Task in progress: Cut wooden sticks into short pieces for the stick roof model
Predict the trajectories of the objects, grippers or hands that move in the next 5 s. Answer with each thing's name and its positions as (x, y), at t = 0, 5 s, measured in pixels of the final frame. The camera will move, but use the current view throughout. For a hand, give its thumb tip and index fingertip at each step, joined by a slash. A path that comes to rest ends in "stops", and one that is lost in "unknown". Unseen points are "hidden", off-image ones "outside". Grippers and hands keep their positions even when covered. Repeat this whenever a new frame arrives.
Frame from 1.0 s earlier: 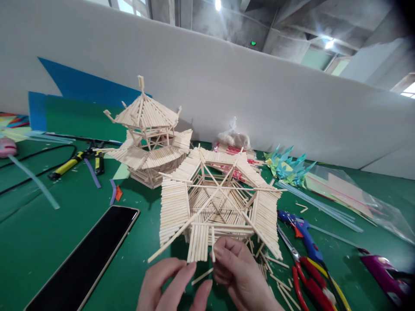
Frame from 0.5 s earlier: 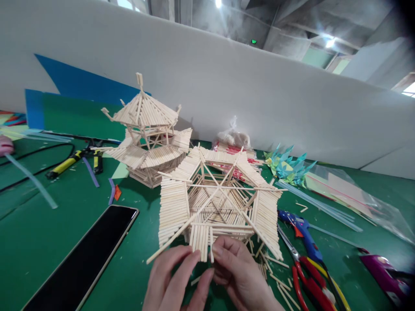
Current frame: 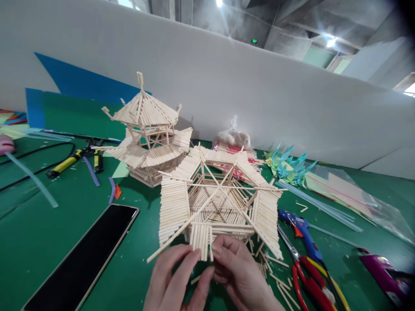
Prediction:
right hand: (215, 247)/(219, 260) (239, 270)/(233, 283)

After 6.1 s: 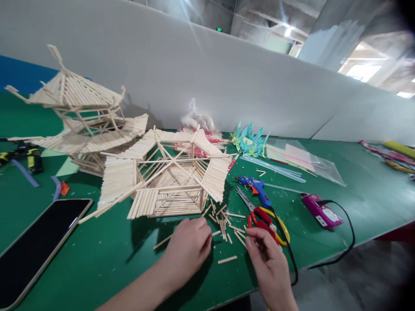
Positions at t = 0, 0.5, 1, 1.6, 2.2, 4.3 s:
short wooden stick: (216, 233) (181, 234) (181, 230) (196, 226) stops
left hand: (210, 235)/(213, 246) (183, 242)/(181, 261) (181, 238)/(177, 254) (196, 237)/(194, 246) (192, 248)/(191, 257) unknown
right hand: (247, 240)/(245, 234) (180, 231)/(181, 239) (187, 226)/(185, 232) (244, 230)/(238, 232) (241, 244)/(238, 247) (149, 208)/(159, 217)

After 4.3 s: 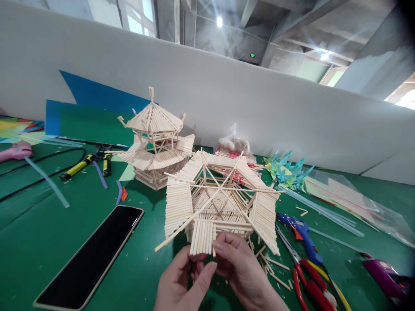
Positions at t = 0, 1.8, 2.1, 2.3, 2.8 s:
red and yellow scissors: (306, 275) (306, 275) (306, 275) (314, 283) (314, 283)
short wooden stick: (214, 240) outside (250, 302) (248, 292) (240, 284)
right hand: (214, 243)/(220, 254) outside (313, 288)/(301, 276) (330, 279)/(322, 266) (334, 281)/(325, 265)

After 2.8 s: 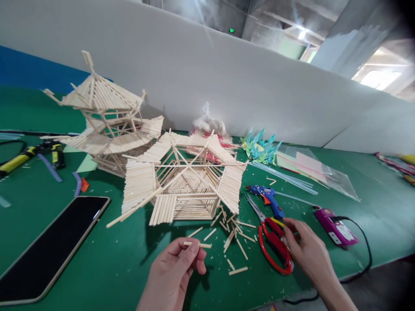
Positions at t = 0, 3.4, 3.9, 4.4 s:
red and yellow scissors: (272, 234) hidden (226, 278) (275, 251)
short wooden stick: (198, 244) hidden hidden (187, 272)

